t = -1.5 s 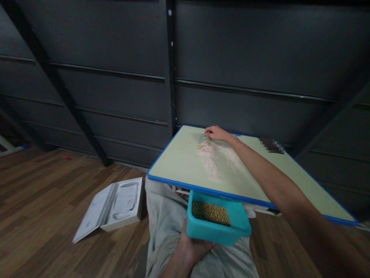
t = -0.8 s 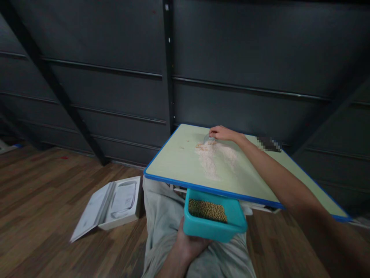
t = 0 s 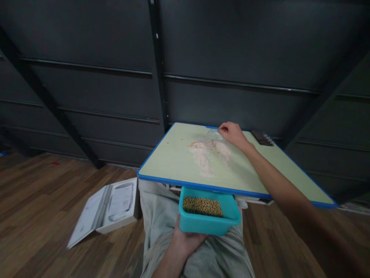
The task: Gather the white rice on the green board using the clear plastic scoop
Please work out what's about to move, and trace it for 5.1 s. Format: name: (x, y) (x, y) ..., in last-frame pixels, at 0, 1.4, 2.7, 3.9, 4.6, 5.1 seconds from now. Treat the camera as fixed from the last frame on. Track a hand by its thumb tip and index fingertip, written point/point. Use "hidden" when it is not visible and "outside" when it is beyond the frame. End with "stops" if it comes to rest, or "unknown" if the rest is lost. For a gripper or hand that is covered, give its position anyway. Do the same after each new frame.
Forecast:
clear plastic scoop: (215, 134) (219, 145) (210, 141) stops
right hand: (220, 131)/(218, 132) (221, 141)/(220, 142) (216, 137)/(211, 137) (218, 139)/(213, 138) stops

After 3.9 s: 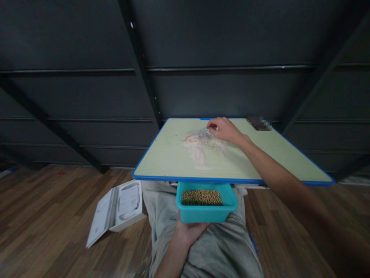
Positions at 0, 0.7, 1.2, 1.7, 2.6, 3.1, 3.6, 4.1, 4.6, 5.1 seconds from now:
clear plastic scoop: (205, 134) (204, 134) (205, 135) (208, 136) (210, 139) (209, 140) (209, 141) (208, 144) (209, 145) (210, 146)
left hand: (195, 201)/(201, 188) (193, 200)/(200, 188) (193, 200)/(200, 189) (194, 200)/(200, 188) (193, 199)/(199, 190) (193, 199)/(199, 190) (193, 199)/(198, 190) (193, 199)/(198, 192) (192, 199)/(199, 194) (193, 200)/(199, 195)
right hand: (212, 130)/(207, 130) (211, 131)/(205, 131) (211, 131)/(208, 132) (213, 131)/(211, 132) (216, 137)/(213, 137) (213, 138)/(209, 140) (212, 140)/(208, 142) (210, 142)/(208, 144) stops

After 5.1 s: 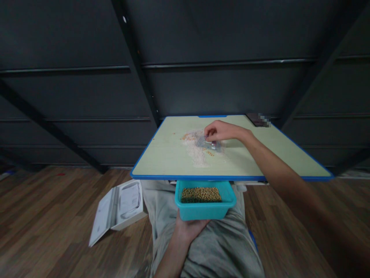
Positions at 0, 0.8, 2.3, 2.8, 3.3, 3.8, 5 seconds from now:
clear plastic scoop: (209, 144) (199, 164) (211, 137) (211, 138) (211, 141) (208, 140) (204, 152)
left hand: (192, 198)/(198, 193) (193, 197)/(199, 189) (192, 196)/(198, 192) (192, 197)/(199, 193) (191, 197)/(198, 193) (192, 197)/(198, 189) (192, 198)/(195, 184)
right hand: (210, 141)/(209, 143) (197, 161)/(195, 163) (211, 132)/(209, 133) (211, 134)/(210, 135) (212, 138)/(213, 139) (207, 137)/(203, 138) (201, 149)/(199, 150)

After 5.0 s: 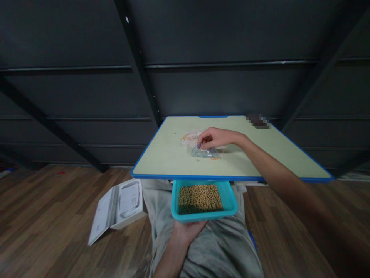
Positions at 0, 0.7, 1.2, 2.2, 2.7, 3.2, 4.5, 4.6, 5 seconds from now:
teal plastic tub of beans: (203, 200) (195, 199) (195, 199) (197, 198) (199, 198) (202, 199) stops
clear plastic scoop: (204, 152) (193, 161) (187, 161) (194, 155) (192, 165) (205, 168) (213, 153) (213, 154) (212, 157)
left hand: (192, 198)/(195, 184) (184, 194)/(189, 184) (183, 194)/(186, 183) (185, 194)/(192, 183) (188, 196)/(191, 182) (189, 197)/(191, 184) (189, 196)/(191, 193) (189, 196)/(191, 192) (190, 197)/(192, 189)
right hand: (202, 149)/(199, 150) (190, 158)/(184, 157) (185, 158)/(180, 157) (190, 152)/(190, 152) (189, 163)/(189, 161) (202, 166)/(203, 163) (210, 150)/(211, 148) (210, 151)/(211, 149) (211, 154)/(209, 153)

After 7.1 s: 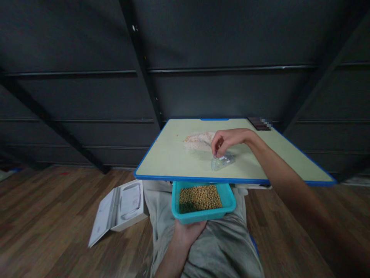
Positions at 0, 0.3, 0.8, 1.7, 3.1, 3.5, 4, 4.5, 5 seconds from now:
clear plastic scoop: (223, 161) (230, 164) (217, 148) (211, 131) (214, 131) (221, 129) (219, 132) (214, 134) (210, 132)
right hand: (219, 159)/(216, 157) (226, 162)/(222, 160) (214, 146)/(210, 146) (214, 128)/(211, 128) (217, 127)/(216, 129) (224, 124)/(222, 124) (221, 128)/(220, 128) (214, 128)/(210, 129) (211, 126)/(207, 127)

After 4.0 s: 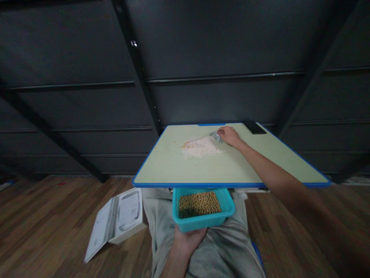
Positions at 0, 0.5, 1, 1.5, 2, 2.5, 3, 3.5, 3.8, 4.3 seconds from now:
clear plastic scoop: (216, 137) (212, 139) (207, 137) (209, 140) (208, 147) (198, 163) (193, 172) (198, 150) (200, 141) (193, 139)
right hand: (218, 133)/(217, 133) (211, 133)/(208, 134) (208, 132)/(205, 133) (212, 137)/(210, 138) (207, 143)/(206, 144) (195, 160)/(192, 161) (188, 168)/(186, 169) (198, 145)/(195, 146) (201, 136)/(198, 138) (195, 134)/(192, 136)

